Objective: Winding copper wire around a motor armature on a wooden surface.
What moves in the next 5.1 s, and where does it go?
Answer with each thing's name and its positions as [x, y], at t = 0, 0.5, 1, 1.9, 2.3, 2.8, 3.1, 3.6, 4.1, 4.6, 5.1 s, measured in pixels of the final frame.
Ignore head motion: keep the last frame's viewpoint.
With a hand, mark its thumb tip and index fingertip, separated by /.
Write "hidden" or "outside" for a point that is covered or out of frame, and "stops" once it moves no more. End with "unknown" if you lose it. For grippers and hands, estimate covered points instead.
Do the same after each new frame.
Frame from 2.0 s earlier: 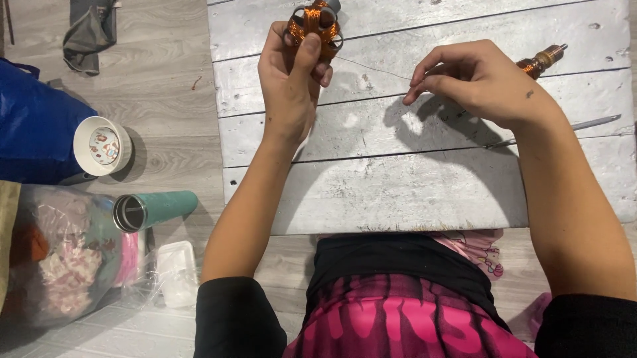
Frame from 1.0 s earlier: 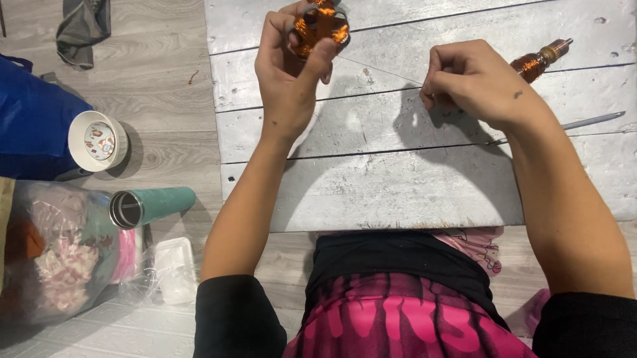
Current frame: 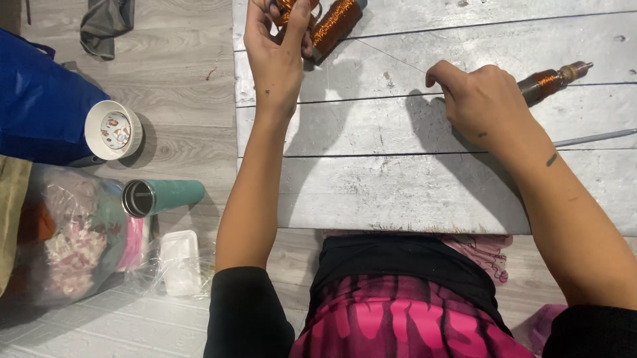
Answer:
ring frame wound with copper wire: [295, 10] [330, 13] [347, 22] [385, 88] [385, 61] [393, 65] [400, 97] [385, 84] [370, 37] [385, 73] [365, 41]
motor armature with steel shaft: [538, 87] [538, 87] [538, 87] [538, 87] [527, 101] [480, 93] [473, 113] [458, 150] [474, 199] [463, 175] [464, 154]
left hand: [304, 5]/[294, 8] [340, 25]/[320, 28] [345, 30]/[341, 32] [396, 105]/[379, 91] [393, 77]/[376, 61] [383, 74]/[390, 55] [402, 115]/[391, 98] [394, 104]/[381, 89] [360, 43]/[352, 40] [387, 88]/[376, 71] [365, 47]/[360, 42]
right hand: [445, 82]/[434, 80] [360, 68]/[358, 63] [384, 72]/[381, 87] [403, 73]/[405, 80] [400, 86]/[404, 90] [421, 98]/[394, 89] [424, 85]/[424, 92] [416, 66]/[423, 80] [392, 96]/[390, 103] [409, 46]/[409, 47] outside/[420, 11]

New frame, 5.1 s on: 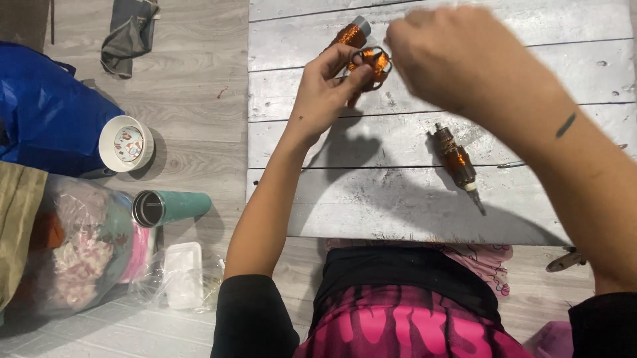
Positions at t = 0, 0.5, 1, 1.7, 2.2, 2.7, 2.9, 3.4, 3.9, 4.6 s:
ring frame wound with copper wire: [369, 68] [348, 42] [385, 91] [368, 79] [370, 66] [390, 102] [382, 108] [367, 57] [383, 84] [371, 65]
left hand: [369, 72]/[365, 68] [335, 45]/[340, 42] [374, 85]/[379, 87] [369, 95]/[367, 76] [354, 75]/[356, 64] [381, 101]/[385, 95] [382, 109]/[379, 105] [355, 59]/[357, 55] [364, 80]/[369, 77] [367, 68]/[366, 66]
right hand: [407, 33]/[418, 43] [388, 108]/[386, 106] [399, 58]/[393, 63] [385, 84]/[391, 84] [383, 112]/[381, 113] [412, 88]/[398, 88] [418, 73]/[412, 79] [392, 103]/[388, 108] [394, 91]/[405, 112] [394, 87]/[393, 101]

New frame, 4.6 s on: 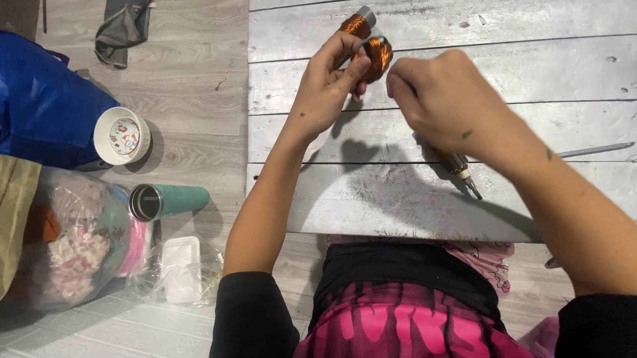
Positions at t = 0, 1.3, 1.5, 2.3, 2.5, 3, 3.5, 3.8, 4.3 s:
ring frame wound with copper wire: [373, 58] [373, 55] [362, 41] [391, 88] [389, 75] [385, 55] [373, 44] [370, 43] [369, 50]
left hand: [369, 61]/[368, 59] [367, 57]/[367, 56] [342, 43]/[350, 40] [387, 84]/[384, 86] [383, 72]/[383, 74] [367, 52]/[375, 49] [352, 48]/[363, 39] [348, 49]/[358, 41] [343, 54]/[352, 49]
right hand: [397, 81]/[396, 96] [384, 93]/[385, 100] [383, 95]/[383, 103] [411, 66]/[408, 73] [405, 89]/[407, 95] [396, 99]/[394, 100] [392, 99]/[391, 61] [387, 108]/[387, 63] [398, 94]/[388, 90]

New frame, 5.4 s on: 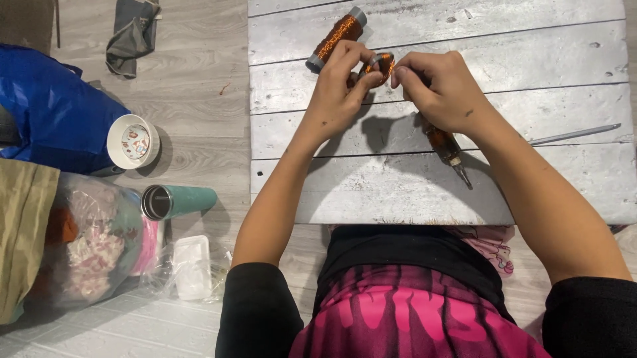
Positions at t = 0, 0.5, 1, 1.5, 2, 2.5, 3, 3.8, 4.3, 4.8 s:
ring frame wound with copper wire: [376, 70] [371, 47] [372, 75] [340, 32] [332, 32] [380, 111] [365, 85] [367, 55] [378, 102] [367, 77]
left hand: [379, 76]/[378, 66] [349, 54]/[356, 41] [353, 71]/[358, 63] [321, 39]/[323, 31] [309, 37]/[314, 29] [376, 112]/[377, 105] [369, 88]/[368, 80] [343, 54]/[346, 45] [375, 101]/[374, 101] [374, 82]/[370, 80]
right hand: [400, 75]/[393, 88] [388, 83]/[383, 97] [388, 84]/[391, 95] [377, 110]/[360, 112] [379, 103]/[369, 108] [408, 94]/[390, 89] [396, 75]/[398, 87] [386, 81]/[388, 97] [400, 74]/[395, 79] [388, 81]/[394, 86]

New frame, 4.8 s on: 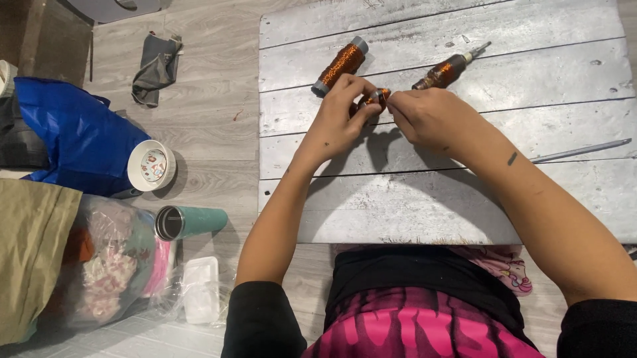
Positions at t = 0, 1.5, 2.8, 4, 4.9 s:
ring frame wound with copper wire: [372, 101] [325, 104] [281, 149] [184, 53] [176, 23]
motor armature with steel shaft: [446, 72] [446, 72] [446, 72] [491, 20] outside
left hand: [379, 106]/[375, 104] [327, 107]/[322, 86] [279, 156]/[263, 151] [169, 56]/[171, 53] [151, 12]/[164, 30]
right hand: [393, 105]/[399, 109] [525, 128]/[525, 72] unknown

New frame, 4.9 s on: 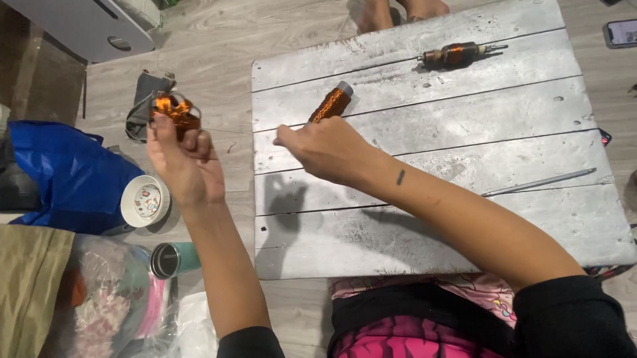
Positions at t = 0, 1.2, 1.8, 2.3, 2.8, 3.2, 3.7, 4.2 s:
ring frame wound with copper wire: [175, 113] [32, 140] [30, 123] [29, 107] [326, 94] [359, 115] [386, 151] [368, 127]
left hand: [153, 108]/[164, 120] [13, 154]/[23, 151] unknown
right hand: [292, 137]/[290, 138] [391, 191]/[384, 186] [404, 178]/[400, 184] [424, 178]/[409, 149] [349, 147]/[347, 124] [375, 142]/[368, 155] [407, 128]/[414, 132] [399, 152]/[398, 148]

